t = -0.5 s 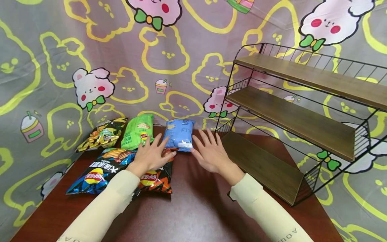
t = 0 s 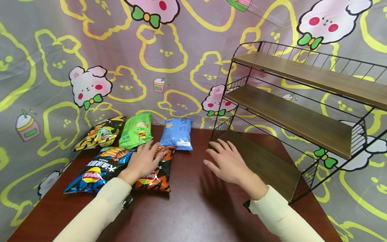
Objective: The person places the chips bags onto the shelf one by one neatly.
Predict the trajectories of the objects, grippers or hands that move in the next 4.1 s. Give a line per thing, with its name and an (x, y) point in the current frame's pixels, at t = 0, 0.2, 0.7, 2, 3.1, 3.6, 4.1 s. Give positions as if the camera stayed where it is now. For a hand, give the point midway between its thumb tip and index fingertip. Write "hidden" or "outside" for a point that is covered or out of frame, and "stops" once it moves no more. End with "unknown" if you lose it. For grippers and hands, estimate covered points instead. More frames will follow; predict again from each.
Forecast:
left hand: (161, 148) (156, 148) (148, 149) (147, 153) (142, 155) (142, 158) (144, 162)
right hand: (205, 157) (217, 156) (246, 153) outside (385, 94) outside outside

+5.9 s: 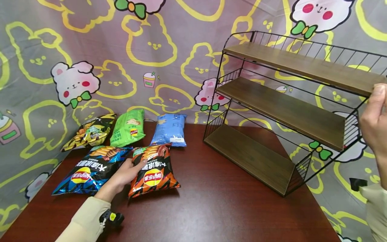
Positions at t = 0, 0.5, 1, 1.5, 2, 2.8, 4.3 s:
orange and black Lay's chips bag: (152, 170) (152, 172) (154, 172) (156, 170) (159, 168) (167, 159) (183, 135)
left hand: (141, 162) (142, 164) (143, 164) (147, 159) (152, 154) (158, 145) (176, 120)

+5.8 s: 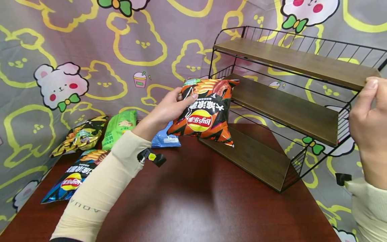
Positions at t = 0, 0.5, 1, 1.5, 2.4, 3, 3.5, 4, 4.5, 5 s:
orange and black Lay's chips bag: (204, 110) (219, 102) (230, 100) (233, 94) (234, 95) (237, 96) (240, 98) (240, 95) (243, 87) (241, 84)
left hand: (194, 92) (209, 83) (221, 79) (225, 75) (228, 75) (233, 81) (231, 101) (234, 93) (236, 83) (234, 80)

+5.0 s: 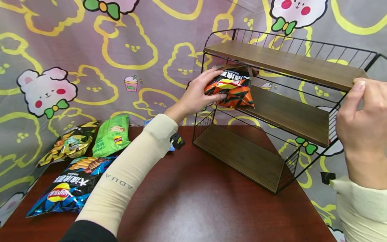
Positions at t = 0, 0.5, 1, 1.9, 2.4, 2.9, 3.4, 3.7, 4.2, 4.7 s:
left hand: (225, 83) (222, 89) (222, 100) (219, 92) (218, 88) (238, 101) (238, 101) (237, 99) (233, 94) (210, 102)

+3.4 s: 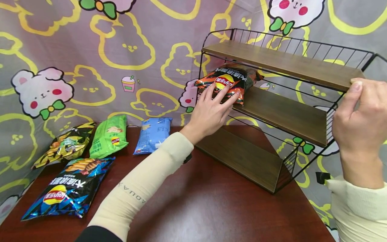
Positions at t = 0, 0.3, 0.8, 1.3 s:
left hand: (236, 101) (235, 99) (231, 94) (208, 102)

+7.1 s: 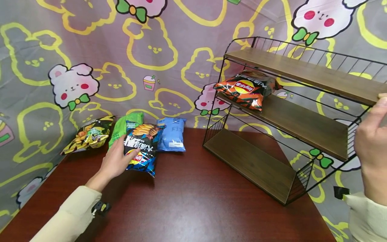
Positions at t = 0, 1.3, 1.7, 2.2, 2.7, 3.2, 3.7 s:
blue and black Lay's chips bag: (141, 148) (142, 159) (144, 161) (149, 156) (162, 148) (162, 153) (159, 151)
left hand: (131, 142) (130, 168) (134, 173) (143, 167) (156, 160) (155, 161) (148, 161)

